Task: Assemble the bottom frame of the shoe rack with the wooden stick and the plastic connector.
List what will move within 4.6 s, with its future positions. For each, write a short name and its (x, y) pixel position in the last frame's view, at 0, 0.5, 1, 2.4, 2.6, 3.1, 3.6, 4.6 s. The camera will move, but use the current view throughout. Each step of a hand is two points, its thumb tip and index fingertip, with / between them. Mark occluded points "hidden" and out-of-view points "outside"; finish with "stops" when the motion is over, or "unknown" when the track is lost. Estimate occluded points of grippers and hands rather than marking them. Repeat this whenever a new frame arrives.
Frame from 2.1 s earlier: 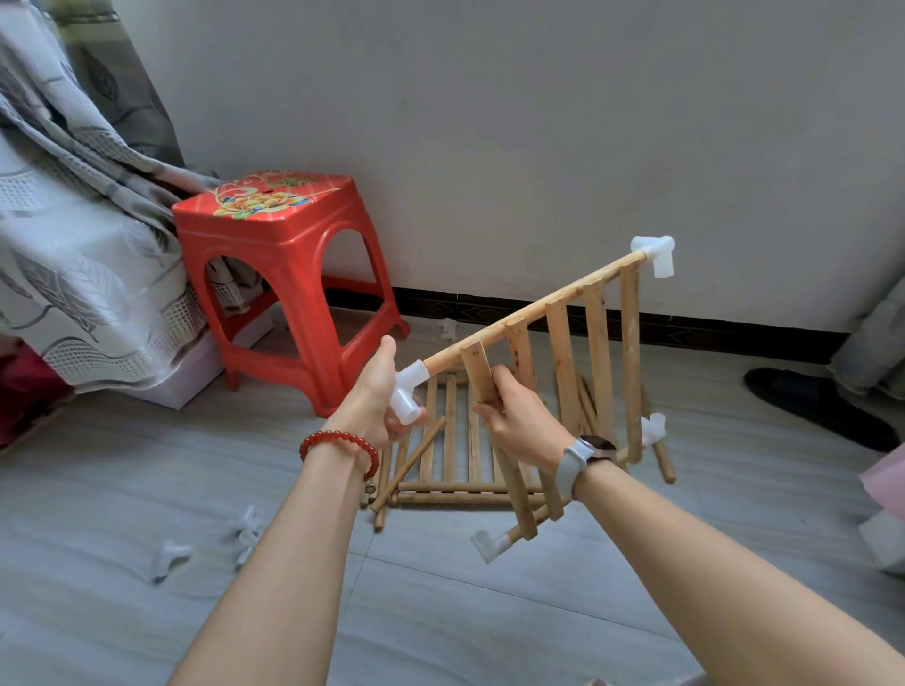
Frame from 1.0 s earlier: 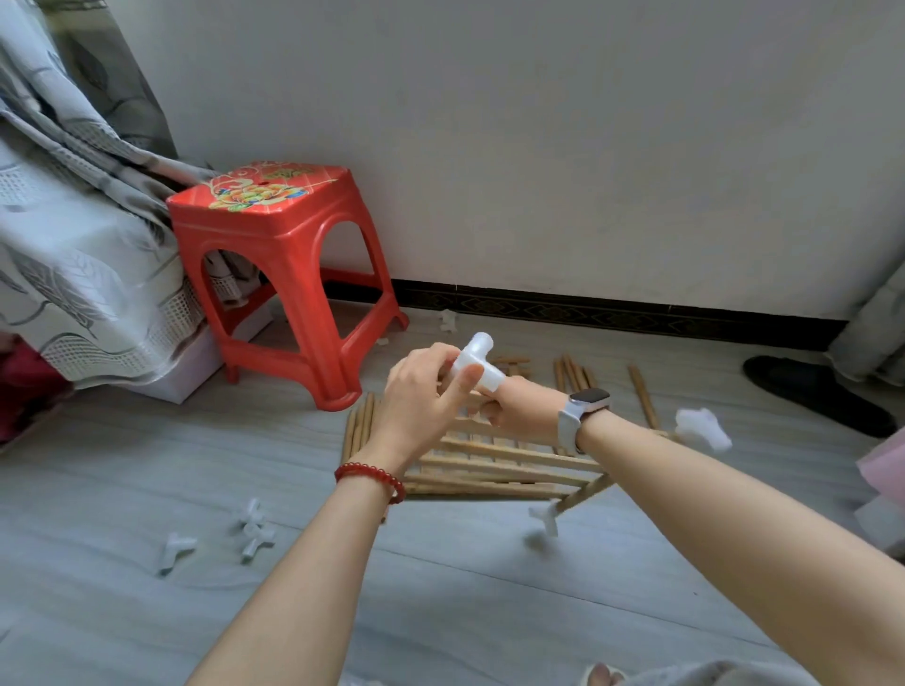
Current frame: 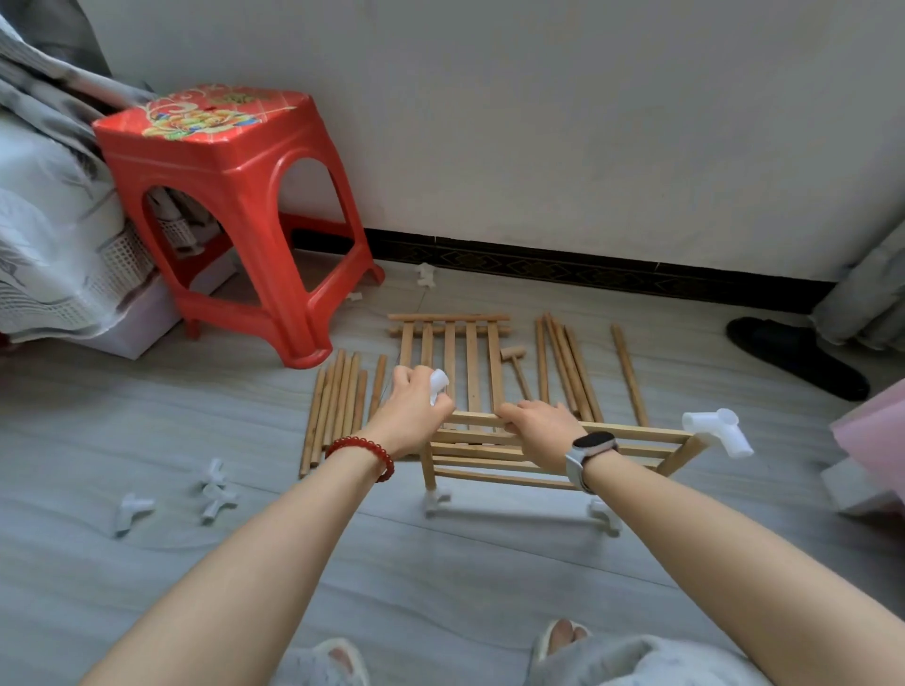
slatted wooden shelf panel: (530, 453) (539, 446) (547, 455) (539, 462) (537, 491) (532, 490) (561, 467) (527, 517)
long wooden stick: (583, 371) (583, 371) (583, 371) (583, 371) (583, 371) (567, 353) (587, 288) (614, 425)
white plastic connector: (718, 429) (715, 432) hidden hidden hidden (607, 401) (675, 394) hidden
white plastic connector: (436, 501) (440, 497) (447, 502) (446, 539) hidden hidden hidden (413, 582)
left hand: (443, 389)/(434, 378) (445, 386)/(450, 370) (461, 375)/(440, 377) (464, 364)/(458, 348) (468, 378)/(463, 380) (463, 401)/(465, 397) (495, 361)/(500, 354) (435, 413)/(441, 407)
right hand: (512, 422)/(493, 416) (518, 403)/(500, 386) (676, 417)/(673, 425) (644, 375)/(636, 374) (609, 399)/(608, 398) (580, 400)/(588, 391) (601, 344)/(602, 337) (566, 413)/(566, 409)

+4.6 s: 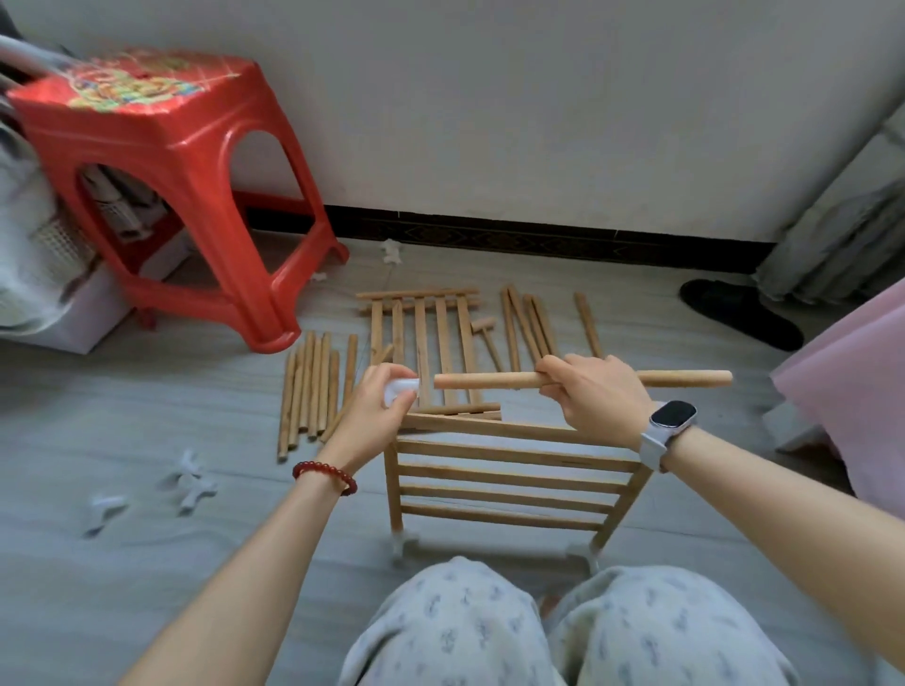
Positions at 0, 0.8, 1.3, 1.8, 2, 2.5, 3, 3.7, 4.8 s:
slatted wooden shelf panel: (506, 474) (501, 480) (501, 483) (524, 482) (531, 490) (535, 487) (519, 436) (527, 432) (515, 435)
long wooden stick: (583, 379) (553, 409) (546, 414) (539, 402) (545, 411) (541, 409) (520, 383) (516, 383) (507, 378)
white plastic connector: hidden (683, 441) (684, 441) (674, 424) (674, 436) (667, 423) (635, 397) (649, 409) (632, 389)
white plastic connector: (403, 543) (405, 546) (405, 543) hidden hidden hidden (428, 483) hidden hidden
left hand: (413, 384)/(418, 378) (385, 393)/(409, 396) (393, 392)/(415, 396) (482, 387)/(464, 406) (562, 410)/(538, 418) (558, 408)/(545, 413) (540, 397)/(519, 391) (558, 385)/(541, 381) (549, 372)/(535, 366)
right hand: (538, 375)/(537, 372) (510, 416)/(517, 405) (485, 412)/(491, 407) (638, 430)/(660, 362) (648, 444)/(660, 400) (643, 428)/(653, 412) (630, 396)/(634, 388) (652, 399)/(642, 387) (623, 381)/(631, 373)

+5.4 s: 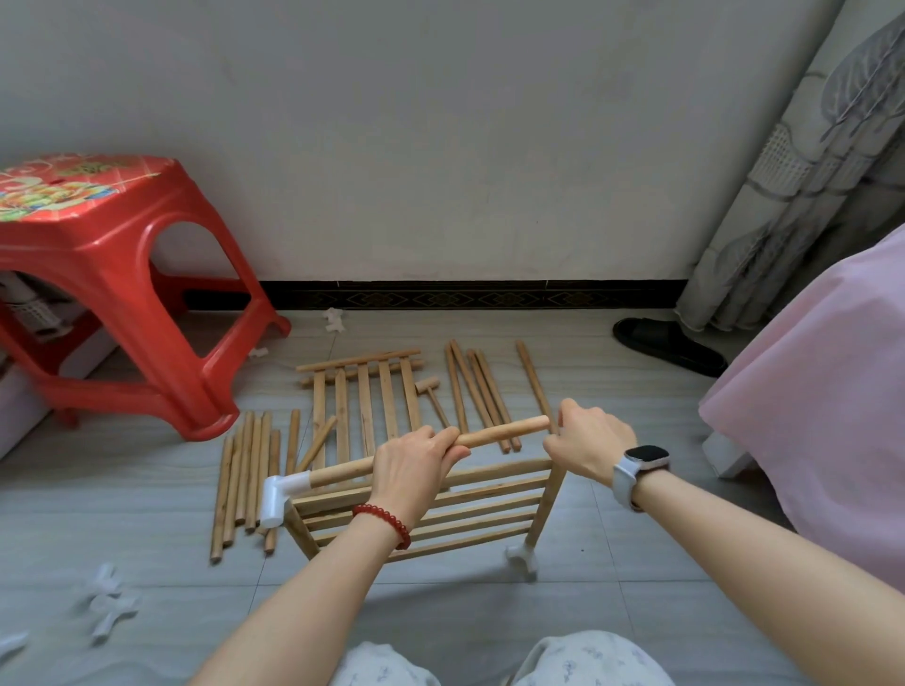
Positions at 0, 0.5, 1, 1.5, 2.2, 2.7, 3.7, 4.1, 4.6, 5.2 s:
slatted wooden shelf panel: (445, 506) (442, 508) (444, 506) (440, 514) (444, 449) (495, 529) (498, 546) (495, 517) (483, 479) (459, 501)
long wooden stick: (428, 450) (427, 456) (420, 456) (417, 459) (384, 414) (381, 563) (388, 573) (386, 550) (384, 498) (372, 534)
white plastic connector: (554, 424) (561, 424) (568, 424) (545, 423) (489, 340) (385, 496) (403, 503) (399, 466) (376, 462) (359, 458)
white plastic connector: hidden hidden hidden hidden (442, 524) hidden hidden (579, 571) (570, 546) hidden
left hand: (466, 439)/(456, 431) (464, 443)/(454, 434) (459, 440)/(445, 441) (457, 440)/(444, 440) (397, 393)/(409, 416) (389, 444)/(382, 481) (387, 440)/(405, 477) (380, 407)/(392, 438) (396, 394)/(404, 393) (420, 429)/(421, 424)
right hand: (551, 427)/(558, 426) (553, 443)/(537, 430) (564, 398)/(564, 403) (545, 392)/(543, 420) (522, 381)/(513, 366) (429, 481)/(437, 468) (426, 498)/(435, 478) (426, 459)/(427, 449) (459, 405)/(442, 383) (509, 395)/(505, 390)

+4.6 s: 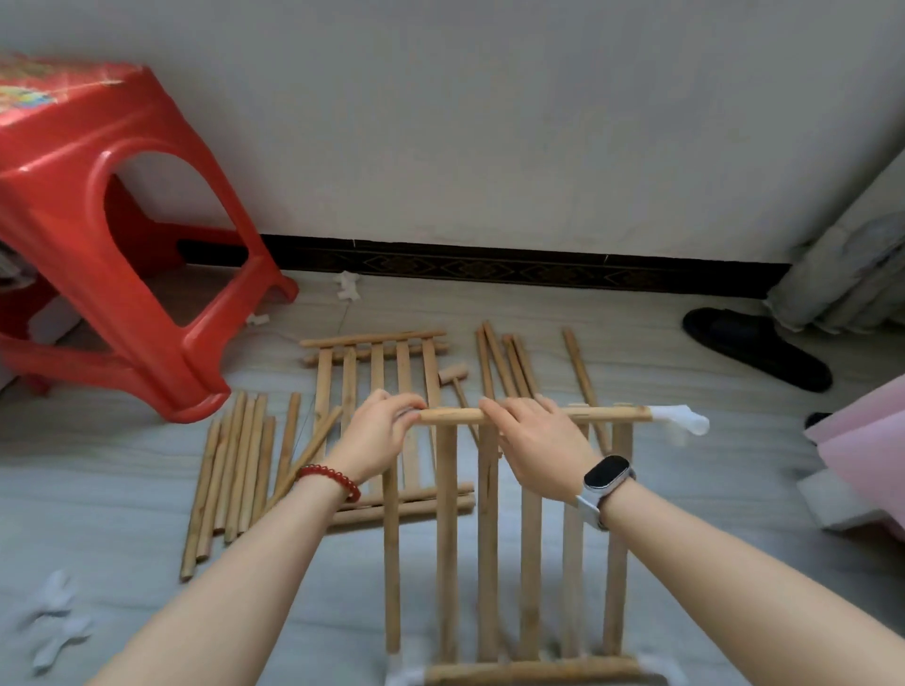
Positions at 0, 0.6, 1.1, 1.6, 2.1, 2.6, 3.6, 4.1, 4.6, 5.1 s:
slatted wooden shelf panel: (530, 537) (488, 535) (486, 540) (500, 538) (501, 607) (486, 647) (486, 643) (511, 634) (531, 605) (532, 603)
long wooden stick: (392, 552) (376, 574) (366, 510) (375, 574) outside outside outside outside outside outside
long wooden stick: (583, 378) (583, 378) (603, 398) (585, 375) (503, 372) (488, 311) (579, 497) (560, 489) (535, 461) (525, 464)
white plastic connector: (385, 497) (366, 470) (362, 474) (316, 487) outside outside outside outside outside outside
white plastic connector: (660, 669) hidden hidden (712, 622) (805, 573) (772, 588) (796, 609) (783, 574) (721, 511) (721, 512)
left hand: (416, 405)/(427, 402) (443, 437)/(444, 428) (526, 435)/(521, 432) (509, 386)/(525, 374) (362, 509)/(374, 485) (360, 462)/(374, 498) (331, 488)/(360, 506) (353, 479)/(362, 492) (558, 489)/(538, 476) (548, 501)/(526, 487)
right hand: (502, 428)/(479, 393) (557, 403)/(552, 394) (595, 442)/(607, 441) (600, 425)/(596, 441) (527, 486)/(527, 487) (520, 494)/(525, 465) (460, 548)/(462, 515) (538, 534)/(530, 437) (701, 507)/(722, 501) (727, 525)/(722, 498)

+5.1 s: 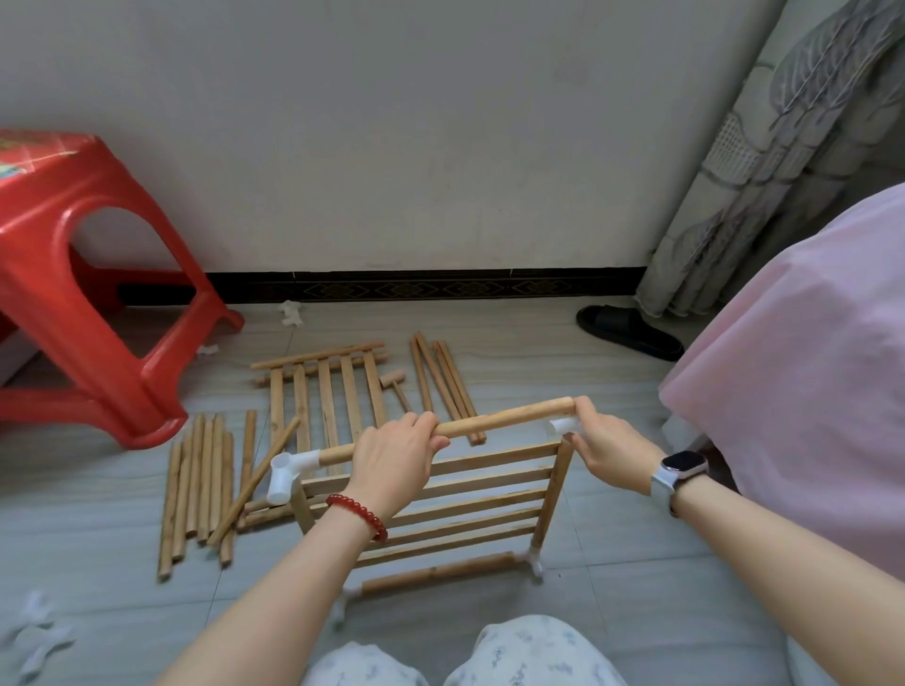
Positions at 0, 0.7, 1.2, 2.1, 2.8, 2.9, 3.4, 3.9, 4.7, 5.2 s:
slatted wooden shelf panel: (445, 502) (448, 509) (438, 512) (427, 504) (393, 473) (404, 481) (436, 503) (434, 508) (440, 508) (444, 504)
long wooden stick: (438, 573) (441, 575) (435, 581) (432, 578) (484, 526) (490, 521) (553, 474) (552, 463) stops
long wooden stick: (447, 429) (439, 443) (434, 440) (407, 428) (315, 413) (284, 465) (312, 533) (316, 541) (326, 546) (330, 545)
white plastic connector: (341, 604) hidden hidden (334, 615) (400, 589) (439, 577) (508, 550) (508, 538) (509, 532) (511, 528)
white plastic connector: (563, 426) (564, 420) (583, 388) (550, 381) (403, 341) (354, 365) (316, 460) (305, 483) (333, 482) (337, 481)
left hand: (447, 429)/(435, 426) (447, 439)/(437, 437) (437, 438)/(427, 437) (409, 420)/(408, 423) (296, 427)/(316, 422) (279, 408)/(318, 419) (303, 428)/(315, 456) (309, 438)/(314, 467) (306, 448)/(331, 446) (312, 449)/(333, 430)
right hand: (566, 432)/(564, 417) (560, 418)/(575, 421) (592, 397)/(590, 384) (549, 403)/(538, 385) (440, 380)/(425, 371) (404, 391)/(393, 387) (368, 458)/(362, 449) (369, 467)/(367, 453) (355, 481)/(379, 465) (358, 478)/(378, 463)

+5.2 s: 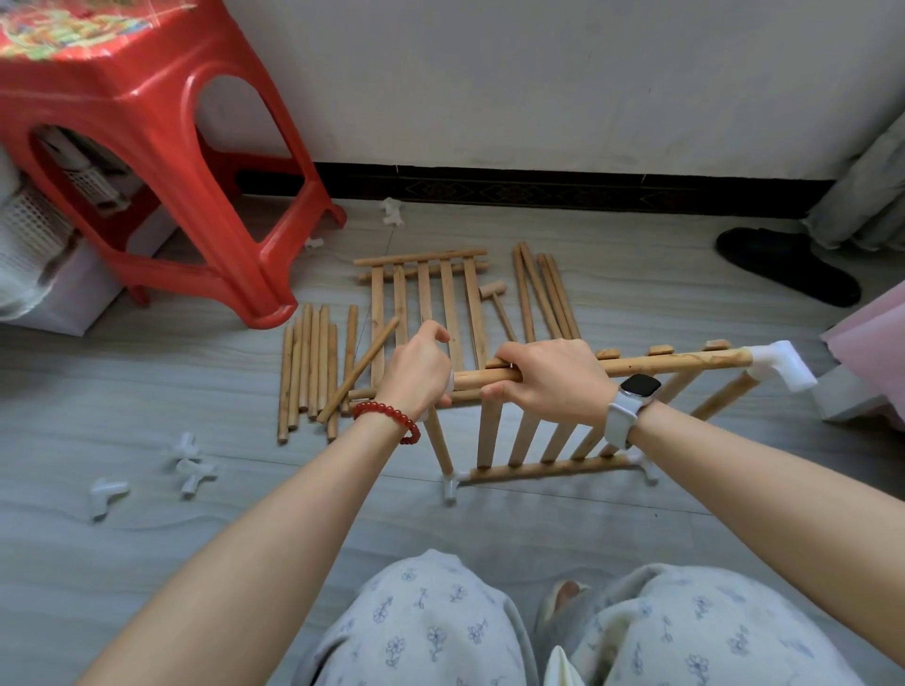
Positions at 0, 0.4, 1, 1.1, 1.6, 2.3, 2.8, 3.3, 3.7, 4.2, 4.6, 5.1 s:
slatted wooden shelf panel: (563, 424) (571, 420) (575, 425) (576, 424) (579, 426) (594, 428) (585, 420) (555, 376) (535, 440) (521, 426) (517, 421) (517, 429)
long wooden stick: (714, 403) (722, 404) (737, 411) (736, 411) (739, 418) (755, 417) (746, 402) (668, 338) (619, 390) (595, 387) (587, 381) (591, 390)
long wooden stick: (440, 443) (443, 441) (446, 438) (446, 439) (449, 439) (462, 432) (462, 423) (450, 401) (440, 453) (435, 451) stops
white plastic connector: (642, 463) (651, 469) (667, 480) (668, 482) (667, 483) (677, 480) (665, 464) (645, 449) hidden hidden hidden hidden
white plastic connector: (448, 382) (455, 378) (442, 380) (439, 382) (434, 396) (469, 377) (477, 360) (447, 299) (429, 359) (422, 383) (423, 384) (420, 375)
bunch of short wooden sticks: (346, 365) (346, 365) (346, 365) (346, 365) (346, 365) (346, 365) (346, 365) (346, 365) (346, 365) (343, 351) (342, 343) (354, 309)
left hand: (426, 346)/(447, 329) (434, 339)/(450, 335) (454, 356)/(462, 372) (455, 361)/(462, 378) (466, 367)/(465, 385) (459, 355)/(482, 343) (470, 332)/(493, 328) (450, 295)/(451, 288) (433, 355)/(430, 349) (354, 376)/(322, 361) (347, 370)/(324, 367) (349, 344)/(339, 336)
right hand: (475, 382)/(494, 370) (479, 378)/(498, 366) (480, 378)/(504, 367) (480, 378)/(504, 367) (481, 374)/(502, 365) (519, 385)/(555, 372) (513, 367)/(550, 356) (509, 303)/(502, 280) (491, 358)/(479, 347) (442, 367)/(432, 353) (438, 365)/(429, 354) (452, 365)/(448, 351)

